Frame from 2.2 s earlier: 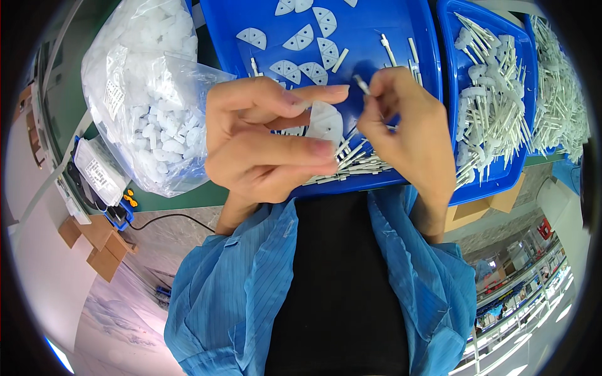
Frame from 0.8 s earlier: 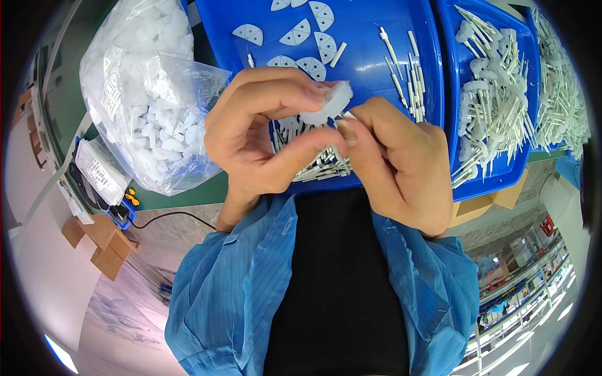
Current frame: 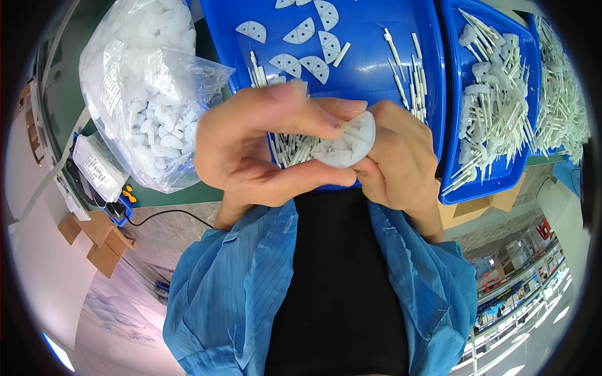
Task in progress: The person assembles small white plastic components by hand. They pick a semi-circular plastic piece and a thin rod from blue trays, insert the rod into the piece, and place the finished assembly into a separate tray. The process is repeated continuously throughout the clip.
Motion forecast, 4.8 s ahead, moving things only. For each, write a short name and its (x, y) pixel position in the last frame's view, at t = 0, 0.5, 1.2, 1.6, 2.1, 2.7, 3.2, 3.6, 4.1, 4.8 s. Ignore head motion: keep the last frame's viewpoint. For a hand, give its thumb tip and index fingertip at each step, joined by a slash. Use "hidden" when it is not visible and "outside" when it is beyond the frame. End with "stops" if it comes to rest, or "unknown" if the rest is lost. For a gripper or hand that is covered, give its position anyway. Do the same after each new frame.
white semicircular plastic piece: (348, 143) (360, 125) (326, 79) (333, 85) (338, 90) (341, 101) (344, 105) (331, 123) (339, 134) (344, 127)
thin white rod with metal tip: hidden hidden (313, 137) (322, 146) (331, 138) (333, 143) (345, 150) hidden hidden hidden
thin white rod with metal tip: hidden hidden (323, 135) (334, 143) (344, 134) (341, 144) (355, 150) (334, 174) (334, 176) hidden
thin white rod with metal tip: hidden hidden (431, 163) (356, 112) (367, 127) (364, 145) (365, 120) (350, 131) (349, 142) hidden
left hand: (344, 174)/(327, 118) (349, 146)/(338, 131) (300, 88)/(304, 62) (308, 97)/(305, 65) (322, 105)/(320, 77) (324, 111)/(321, 86) (325, 123)/(322, 89) (331, 143)/(317, 111) (338, 160)/(321, 121) (340, 141)/(326, 122)
right hand: (329, 155)/(344, 126) (357, 124)/(363, 127) (388, 149)/(424, 142) (347, 121)/(358, 104) (352, 127)/(361, 127) (347, 141)/(358, 137) (355, 128)/(358, 113) (333, 144)/(340, 126) (326, 142)/(339, 123) (338, 138)/(345, 115)

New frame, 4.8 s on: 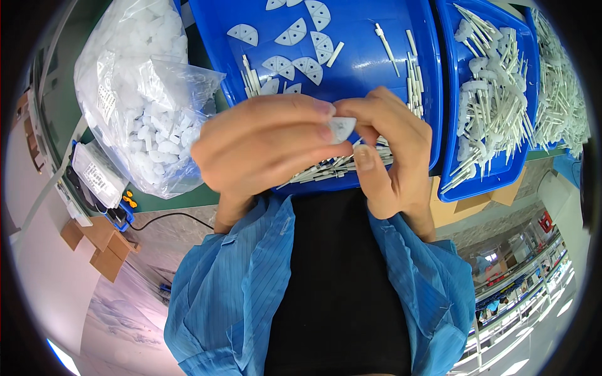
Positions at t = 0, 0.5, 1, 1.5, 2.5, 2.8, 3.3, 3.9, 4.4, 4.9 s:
white semicircular plastic piece: (340, 128) (476, 155) hidden hidden hidden hidden hidden hidden hidden hidden
white semicircular plastic piece: (309, 70) (309, 70) (309, 70) (322, 75) (376, 90) (377, 94) (357, 94) (346, 84) (346, 125) (358, 133)
thin white rod with metal tip: hidden hidden hidden (402, 103) (436, 99) (423, 101) (371, 118) (364, 120) (363, 136) hidden
left hand: (337, 142)/(322, 124) (339, 135)/(326, 104) (295, 90)/(301, 60) (314, 87)/(321, 58) (358, 105)/(368, 73) (363, 106)/(374, 83) (339, 109)/(335, 61) (332, 105)/(323, 80) (339, 133)/(322, 111) (359, 162)/(343, 123)
right hand: (335, 139)/(341, 116) (514, 164)/(476, 134) (432, 116)/(436, 99) (370, 109)/(375, 96) (433, 99)/(420, 95) (404, 104)/(406, 89) (347, 129)/(346, 105) (349, 126)/(357, 120) (344, 159)/(345, 145) (327, 157)/(343, 142)

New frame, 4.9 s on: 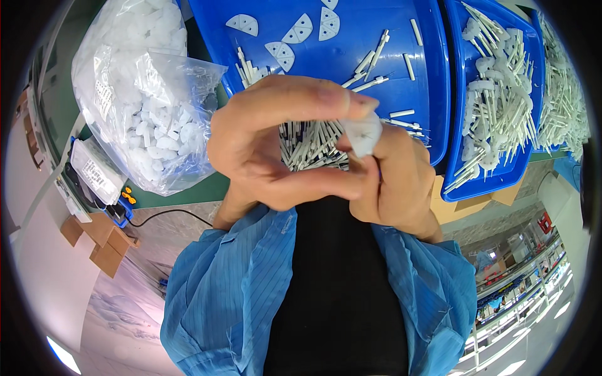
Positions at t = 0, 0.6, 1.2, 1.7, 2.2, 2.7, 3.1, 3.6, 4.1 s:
white semicircular plastic piece: (363, 133) (347, 125) (357, 118) (351, 116) (330, 110) (307, 72) (318, 75) (315, 79) (323, 81)
thin white rod with metal tip: hidden hidden hidden hidden hidden (317, 129) (332, 135) (323, 139) (338, 140)
thin white rod with metal tip: (369, 84) (369, 84) (369, 84) (369, 84) (380, 80) (351, 108) (353, 104) (347, 109) (355, 120)
left hand: (363, 162)/(348, 121) (349, 166)/(335, 110) (355, 142)/(339, 116) (351, 138)/(348, 143) (345, 149)/(312, 119) (279, 79)/(285, 58) (297, 89)/(293, 61) (292, 86)/(291, 62) (299, 94)/(297, 68)
right hand: (330, 156)/(347, 141) (346, 152)/(349, 130) (355, 146)/(345, 122) (377, 101)/(364, 93) (380, 88)/(393, 81) (343, 119)/(362, 90) (331, 111)/(351, 105) (336, 113)/(345, 108) (335, 111)/(348, 103)

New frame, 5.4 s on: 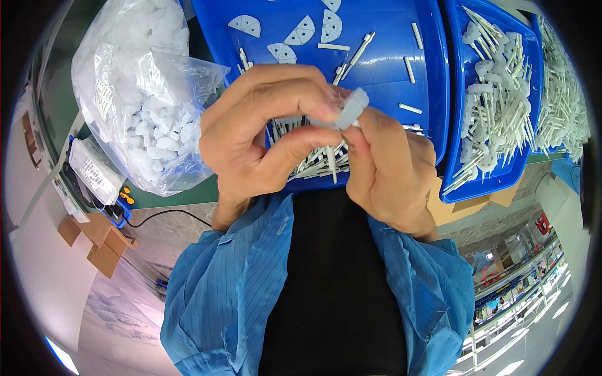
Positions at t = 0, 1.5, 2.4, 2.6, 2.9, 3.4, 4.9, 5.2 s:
white semicircular plastic piece: (346, 111) (309, 68) (326, 74) (334, 91) (328, 107) (342, 135) (517, 102) hidden
thin white rod with metal tip: (332, 164) (314, 134) (317, 137) (329, 150) hidden hidden hidden hidden
thin white rod with metal tip: (356, 124) (326, 122) (331, 131) (346, 138) (336, 163) (333, 185) hidden hidden
thin white rod with metal tip: hidden (368, 120) (358, 103) (360, 105) (351, 120) hidden hidden hidden
thin white rod with metal tip: hidden (335, 85) (335, 85) (335, 85) (335, 85) (335, 85) (335, 85) (335, 62)
left hand: (339, 133)/(323, 102) (287, 88)/(278, 56) (298, 89)/(301, 65) (323, 108)/(315, 75) (331, 127)/(313, 89) (350, 162)/(330, 118) (282, 78)/(224, 47) (295, 71)/(276, 42)
right hand: (345, 127)/(347, 111) (383, 125)/(383, 116) (354, 119)/(357, 99) (350, 124)/(354, 106) (339, 139)/(342, 127) (318, 146)/(340, 121) (502, 115)/(503, 100) (329, 71)/(354, 72)

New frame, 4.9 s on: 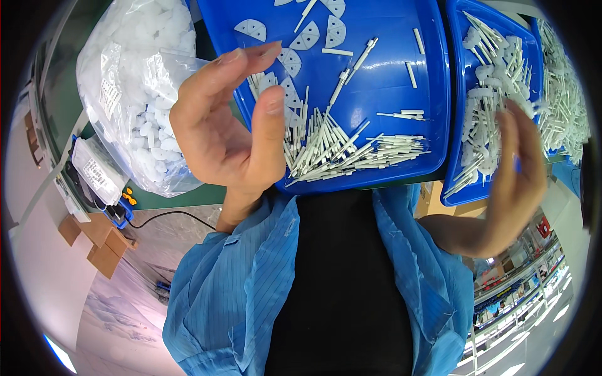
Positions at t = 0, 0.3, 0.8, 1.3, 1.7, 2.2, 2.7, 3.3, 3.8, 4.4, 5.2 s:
white semicircular plastic piece: (290, 62) (289, 61) (320, 92) (336, 88) (328, 86) (328, 105) (319, 96) (329, 117) (330, 142) (338, 136) (307, 113)
thin white rod with metal tip: (338, 88) (340, 67) (363, 108) (373, 115) (361, 122) (357, 129) (349, 134) (344, 134) (343, 156) hidden hidden
left hand: (289, 83)/(234, 52) (300, 76)/(282, 48) (313, 88)/(307, 68) (325, 112)/(315, 70) (305, 101)/(288, 58) (328, 130)/(310, 96) (308, 121)/(287, 100) (325, 140)/(302, 106) (319, 128)/(285, 138) (342, 175)/(324, 122) (327, 161)/(301, 130)
right hand: (501, 119)/(502, 104) (333, 76)/(357, 77) (342, 111)/(357, 80) (344, 118)/(356, 92) (350, 132)/(352, 122) (344, 141)/(353, 135) (338, 142)/(349, 132) (339, 150)/(339, 138) (313, 156)/(336, 142) (341, 158)/(338, 129) (369, 136)/(380, 146)

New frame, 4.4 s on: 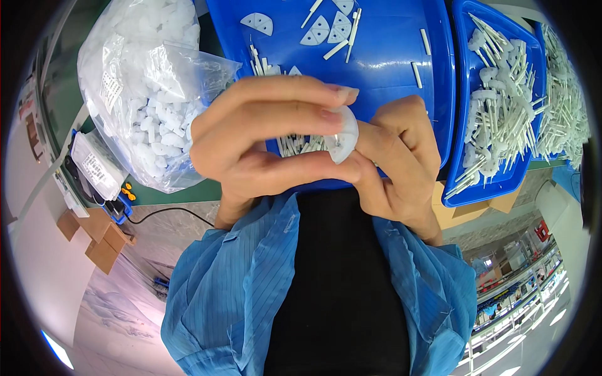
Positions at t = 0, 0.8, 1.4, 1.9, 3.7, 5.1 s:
white semicircular plastic piece: (342, 133) (313, 110) (315, 87) (330, 91) (329, 97) (336, 91)
thin white rod with metal tip: hidden hidden (318, 147) (334, 149) (329, 156) (328, 147)
thin white rod with metal tip: hidden hidden (352, 115) (350, 116) (342, 150) (342, 148)
thin white rod with metal tip: hidden hidden hidden hidden (372, 117) (385, 139)
left hand: (347, 173)/(330, 119) (332, 159)/(306, 126) (293, 103)/(288, 69) (311, 110)/(303, 72) (310, 120)/(299, 76) (322, 109)/(313, 80)
right hand: (344, 156)/(343, 127) (372, 135)/(383, 145) (346, 136)/(361, 110) (339, 133)/(349, 122) (390, 130)/(386, 110) (374, 133)/(367, 132)

